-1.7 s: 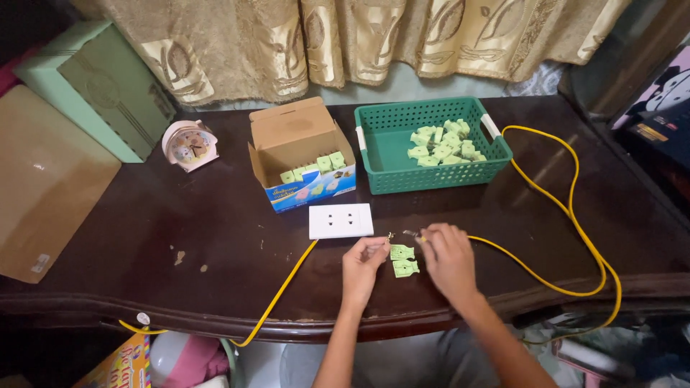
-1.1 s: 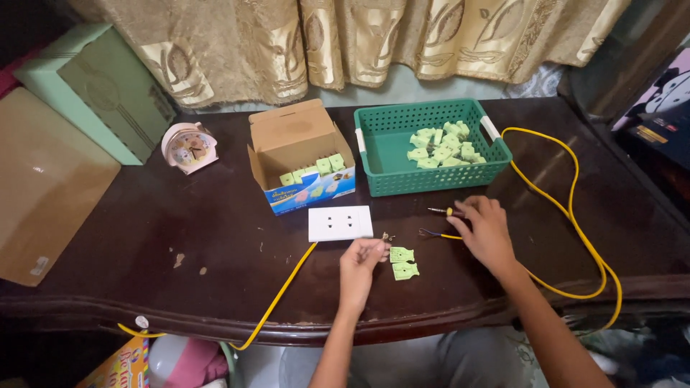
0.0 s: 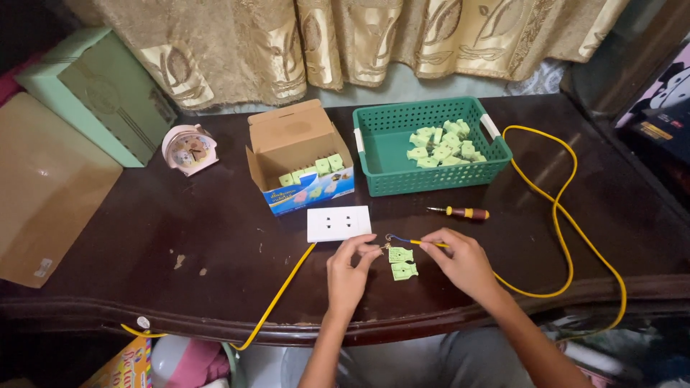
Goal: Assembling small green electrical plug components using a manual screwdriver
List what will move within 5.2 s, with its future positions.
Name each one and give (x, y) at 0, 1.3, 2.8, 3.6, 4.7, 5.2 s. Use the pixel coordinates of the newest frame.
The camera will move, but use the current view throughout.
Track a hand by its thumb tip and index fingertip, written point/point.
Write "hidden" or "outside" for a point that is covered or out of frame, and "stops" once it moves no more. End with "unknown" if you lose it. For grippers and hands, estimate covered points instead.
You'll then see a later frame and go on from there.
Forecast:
light green plug casing half: (404, 272) (404, 272) (404, 272) (404, 272) (400, 263) (399, 256)
left hand: (381, 252)/(376, 238) (382, 252)/(376, 258) (374, 253)/(379, 260) (393, 264)/(391, 262) (395, 272)/(398, 257) (397, 268)/(398, 254)
right hand: (423, 247)/(422, 242) (423, 258)/(419, 257) (426, 258)/(428, 257) stops

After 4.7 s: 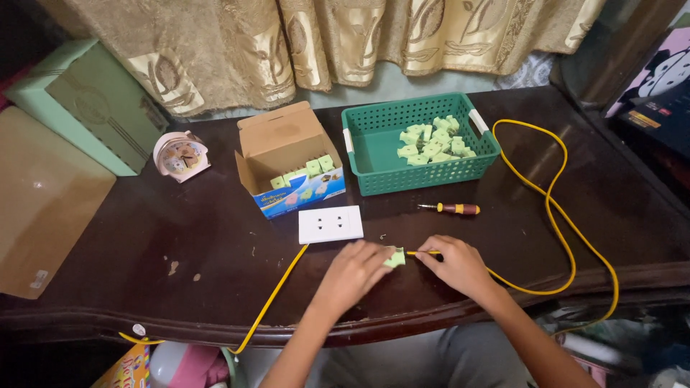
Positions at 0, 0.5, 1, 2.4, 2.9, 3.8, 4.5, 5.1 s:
light green plug casing half: (398, 252) (394, 255) (396, 253) (388, 239) (387, 229) (364, 229) (382, 227) (385, 224)
light green plug casing half: (395, 260) (394, 253) (396, 251) (388, 235) (387, 227) (365, 228) (382, 225) (385, 223)
left hand: (391, 270)/(393, 254) (392, 265)/(393, 251) (390, 258)/(389, 250) (388, 243)/(377, 244) (391, 253)/(387, 229) (366, 236)/(362, 227) (381, 234)/(385, 227) (380, 226)/(388, 223)
right hand: (419, 255)/(421, 253) (421, 254)/(422, 255) (396, 261)/(392, 249) (392, 248)/(387, 241) (393, 240)/(386, 232) (384, 235)/(387, 233) (385, 229)/(389, 220) (447, 215)/(452, 201)

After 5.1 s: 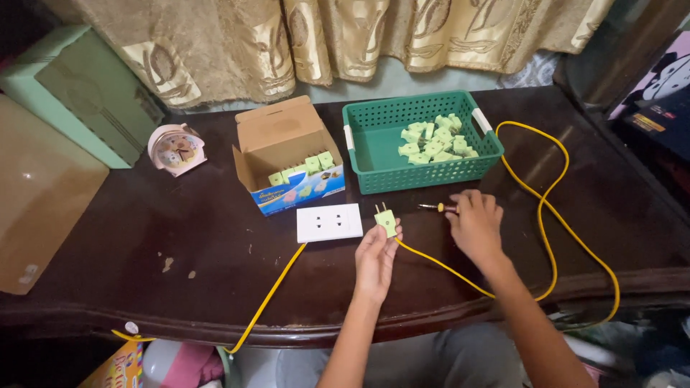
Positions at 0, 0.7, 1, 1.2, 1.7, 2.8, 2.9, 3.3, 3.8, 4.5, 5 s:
red and yellow screwdriver: (447, 208) (421, 231) (415, 230) (415, 235) (402, 240) stops
left hand: (382, 227)/(390, 223) (383, 229)/(386, 225) (386, 228)/(388, 223) (382, 234)/(382, 227) (376, 240)/(376, 232) stops
right hand: (449, 216)/(454, 202) (418, 237)/(423, 228) (418, 230)/(425, 236) (419, 224)/(413, 231) (401, 239)/(404, 244) (390, 254)/(405, 234) (393, 259)/(410, 242) (400, 232)/(411, 250) (397, 254)/(409, 247) (396, 262)/(409, 246) (398, 230)/(412, 255)

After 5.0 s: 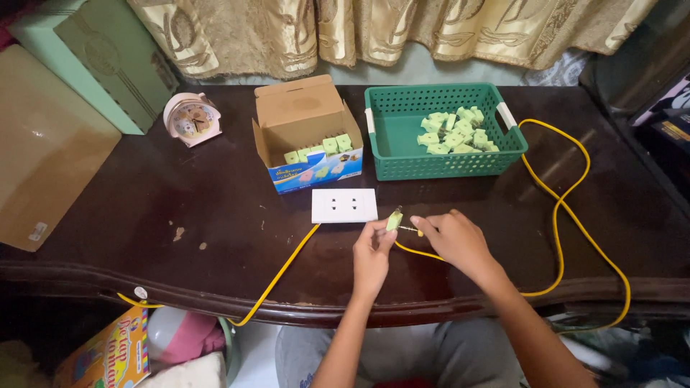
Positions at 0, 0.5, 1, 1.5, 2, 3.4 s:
red and yellow screwdriver: (422, 233) (421, 235) (417, 238) (412, 239) (419, 252) (464, 215)
left hand: (395, 230)/(393, 222) (392, 230)/(392, 222) (389, 229)/(390, 222) (387, 228)/(390, 222) (387, 228)/(391, 218) (392, 226)/(378, 203)
right hand: (414, 218)/(426, 244) (411, 246)/(421, 241) (412, 228)/(410, 252) (407, 239)/(410, 246) (409, 232)/(407, 254) (400, 221)/(383, 218)

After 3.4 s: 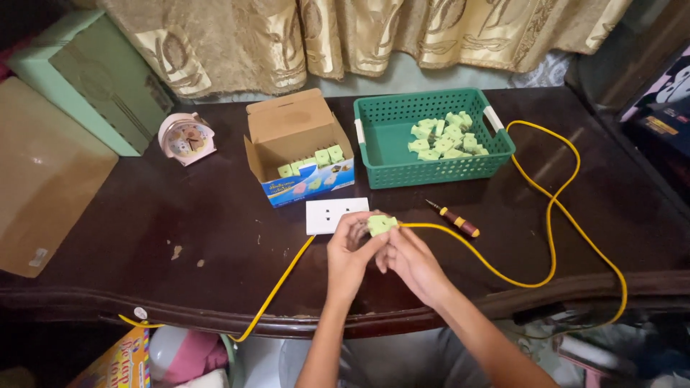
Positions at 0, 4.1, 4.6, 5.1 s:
light green plug casing half: (381, 226) (351, 211) (353, 212) (356, 210)
light green plug casing half: (381, 224) (351, 213) (354, 214) (356, 212)
right hand: (392, 229)/(376, 227) (343, 221)/(353, 205) (347, 221)/(355, 204) (350, 218)/(359, 206)

